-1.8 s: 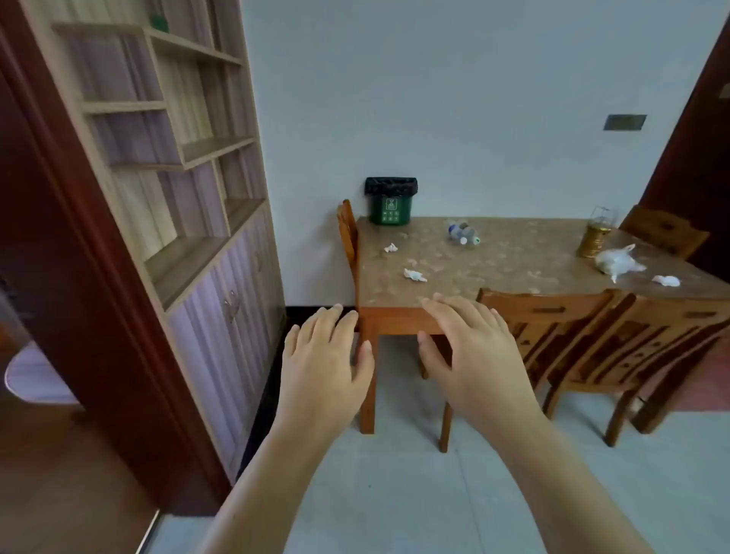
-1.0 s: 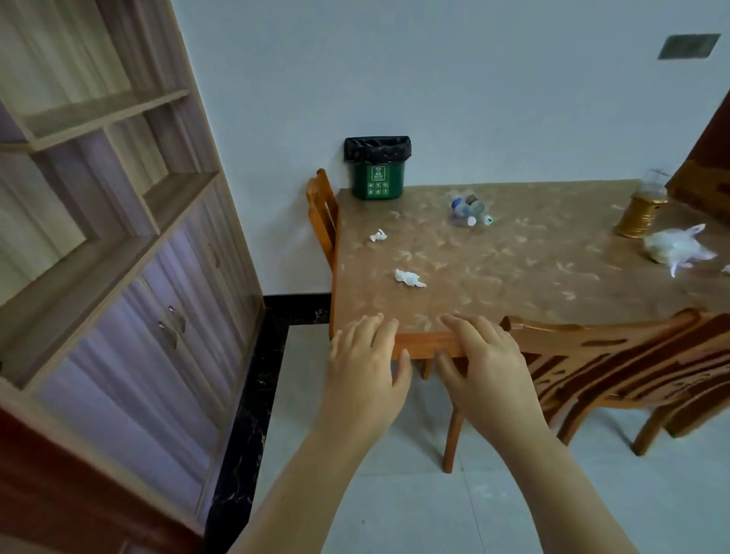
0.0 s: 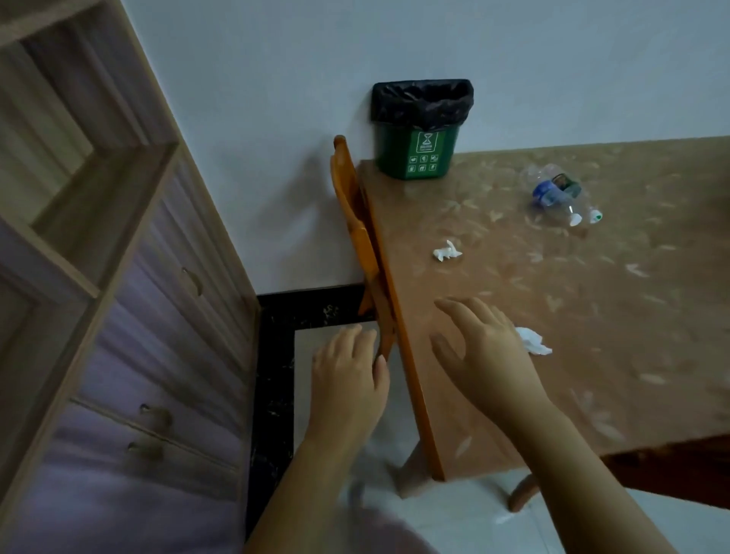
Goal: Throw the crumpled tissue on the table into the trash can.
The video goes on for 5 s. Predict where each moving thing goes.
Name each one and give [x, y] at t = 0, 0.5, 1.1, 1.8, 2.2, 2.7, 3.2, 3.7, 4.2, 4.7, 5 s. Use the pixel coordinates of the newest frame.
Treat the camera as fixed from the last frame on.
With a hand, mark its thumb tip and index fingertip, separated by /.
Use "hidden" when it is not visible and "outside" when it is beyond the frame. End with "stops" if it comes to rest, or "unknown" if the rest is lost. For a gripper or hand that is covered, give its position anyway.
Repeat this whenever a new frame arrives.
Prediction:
small crumpled white tissue: [446, 251] [446, 251] [446, 251] [460, 264] [458, 274] [444, 220] [352, 115] [328, 86] [386, 56] [403, 92] hidden
crumpled white tissue: [530, 340] [530, 340] [530, 340] [511, 334] [512, 335] [491, 257] [389, 115] [360, 76] [411, 67] [421, 81] hidden
left hand: [378, 358]/[371, 336] [412, 254]/[416, 241] [440, 270]/[448, 255] [451, 272]/[461, 266] [462, 275]/[467, 273] [445, 218]/[450, 217] [355, 110]/[358, 109] [330, 82]/[331, 78] [387, 49]/[393, 52] [406, 77]/[408, 82] [397, 77]/[401, 80]
right hand: [433, 334]/[437, 301] [458, 253]/[468, 227] [506, 318]/[521, 308] [505, 341]/[517, 333] [511, 342]/[517, 339] [490, 265]/[493, 255] [395, 126]/[392, 113] [366, 85]/[361, 72] [416, 73]/[413, 65] [427, 81]/[428, 78] [417, 84]/[423, 79]

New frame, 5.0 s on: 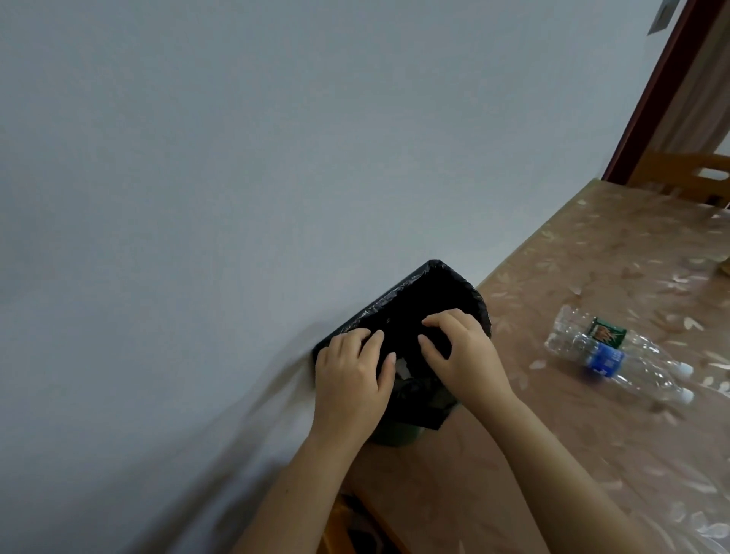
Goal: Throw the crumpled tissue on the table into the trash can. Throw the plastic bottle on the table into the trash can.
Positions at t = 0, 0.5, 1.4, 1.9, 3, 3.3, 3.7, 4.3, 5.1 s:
plastic bottle with blue label: [614, 364] [614, 364] [614, 364] [614, 364] [614, 364] [609, 360] [607, 366] [605, 390] outside
plastic bottle with green label: [618, 338] [618, 338] [618, 338] [618, 338] [618, 338] [616, 336] [615, 337] [647, 367] outside
left hand: [388, 353]/[378, 337] [411, 496]/[402, 448] outside outside [662, 379]/[631, 362] [660, 390]/[631, 359] [652, 404]/[634, 363] [653, 438]/[639, 388] outside
right hand: [421, 339]/[424, 325] [463, 487]/[466, 452] outside outside [684, 372]/[686, 354] [646, 356]/[647, 337] [633, 359]/[639, 331] [668, 397]/[676, 368] outside

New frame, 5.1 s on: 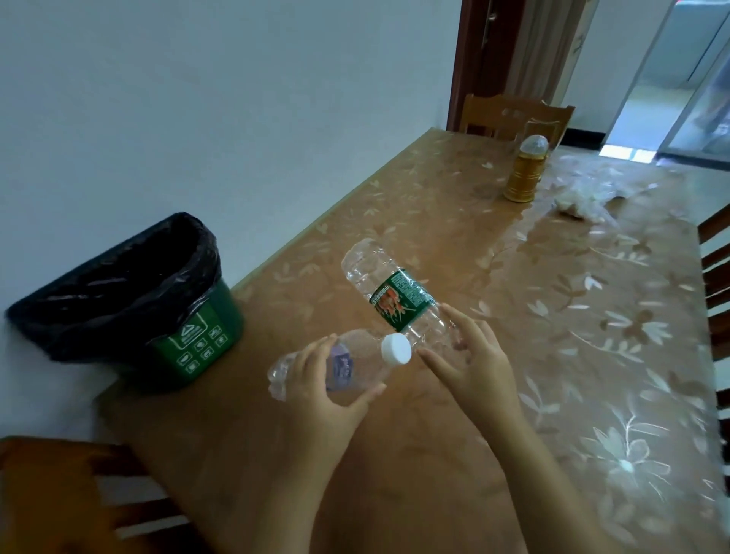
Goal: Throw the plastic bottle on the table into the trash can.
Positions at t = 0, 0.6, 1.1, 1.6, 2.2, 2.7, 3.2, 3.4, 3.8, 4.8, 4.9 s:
plastic bottle with blue label: [339, 364] outside outside outside [35, 301] [99, 292] [94, 306] [82, 319] [75, 322] stops
plastic bottle with green label: [404, 303] [302, 492] [69, 507] [99, 365] [162, 246] [160, 249] [158, 259] [153, 266] [158, 271] [181, 259] [181, 259]
left hand: [387, 382]/[337, 335] outside outside outside [72, 316]/[44, 265] [109, 303]/[72, 258] [103, 307]/[67, 275] [93, 307]/[59, 278] [80, 316]/[45, 287] [6, 376]/[23, 352] outside/[12, 382]
right hand: [418, 351]/[439, 303] outside/[356, 515] outside/[94, 528] [82, 448]/[114, 374] [170, 274]/[179, 225] [172, 259]/[173, 216] [172, 254]/[154, 216] [164, 257]/[142, 224] [153, 260]/[131, 237] [92, 360]/[94, 316] [78, 397]/[87, 352]

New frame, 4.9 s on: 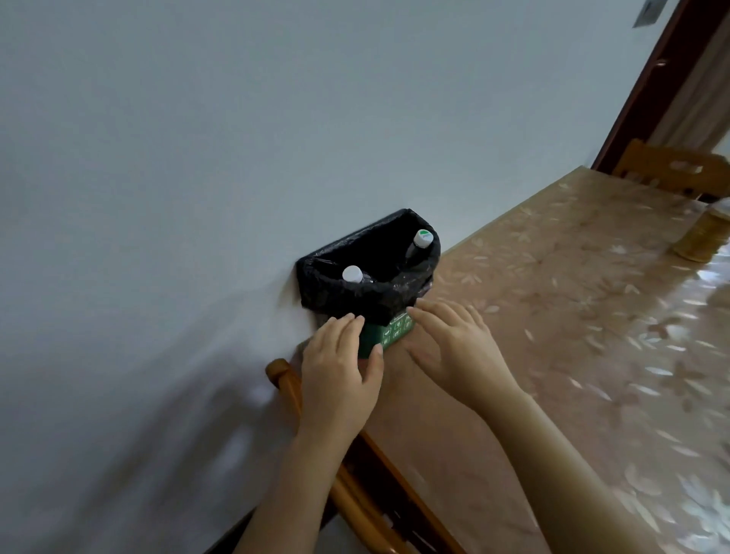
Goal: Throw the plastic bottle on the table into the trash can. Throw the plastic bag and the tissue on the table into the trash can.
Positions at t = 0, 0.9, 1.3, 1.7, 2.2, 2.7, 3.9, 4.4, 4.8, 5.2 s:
left hand: [377, 342]/[361, 321] outside unknown
right hand: [410, 345]/[410, 311] outside unknown

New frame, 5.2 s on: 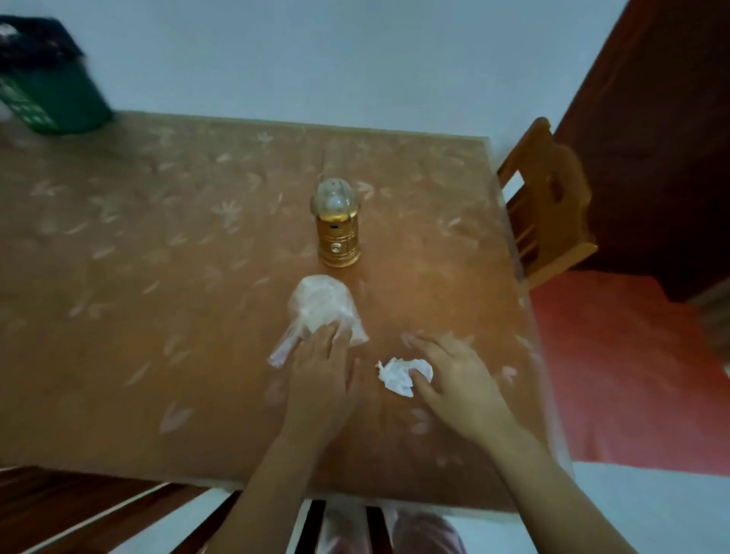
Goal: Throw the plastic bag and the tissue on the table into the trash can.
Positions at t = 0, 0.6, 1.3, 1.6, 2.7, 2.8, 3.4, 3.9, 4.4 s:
translucent plastic bag: [321, 308] [321, 308] [326, 308] [336, 312] [237, 542] outside hidden hidden hidden
crumpled white tissue: [404, 375] [397, 375] [397, 381] [399, 383] [320, 431] [255, 547] hidden hidden hidden
left hand: [356, 356]/[350, 332] [355, 354]/[349, 323] [353, 338]/[354, 334] [355, 333]/[359, 327] [113, 550]/outside outside unknown
right hand: [417, 371]/[411, 344] [394, 372]/[388, 358] [398, 382]/[393, 374] [404, 386]/[399, 378] [318, 429]/[314, 446] [259, 525]/outside unknown

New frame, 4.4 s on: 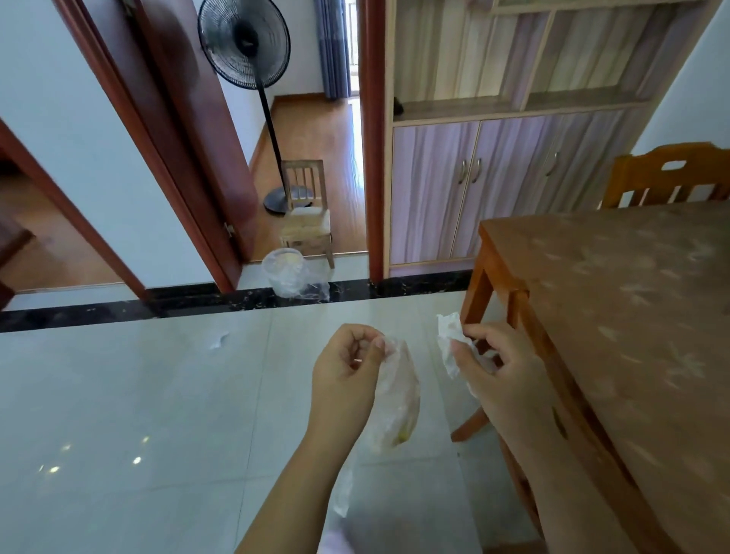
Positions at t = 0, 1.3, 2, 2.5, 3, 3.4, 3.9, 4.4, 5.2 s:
translucent plastic bag: [391, 394] [410, 114] [478, 81] [539, 86] [626, 67] [675, 66] outside outside outside
crumpled white tissue: [456, 344] [436, 108] [499, 75] [574, 92] [667, 71] [711, 74] outside outside outside
left hand: [377, 341]/[385, 343] [411, 103]/[413, 98] [486, 74]/[485, 75] [560, 80]/[556, 74] [646, 61]/[644, 54] [698, 60]/[697, 54] outside outside outside
right hand: [450, 341]/[458, 330] [436, 110]/[436, 105] [500, 82]/[497, 69] [573, 96]/[574, 89] [668, 74]/[668, 68] [711, 81]/[713, 67] outside outside outside

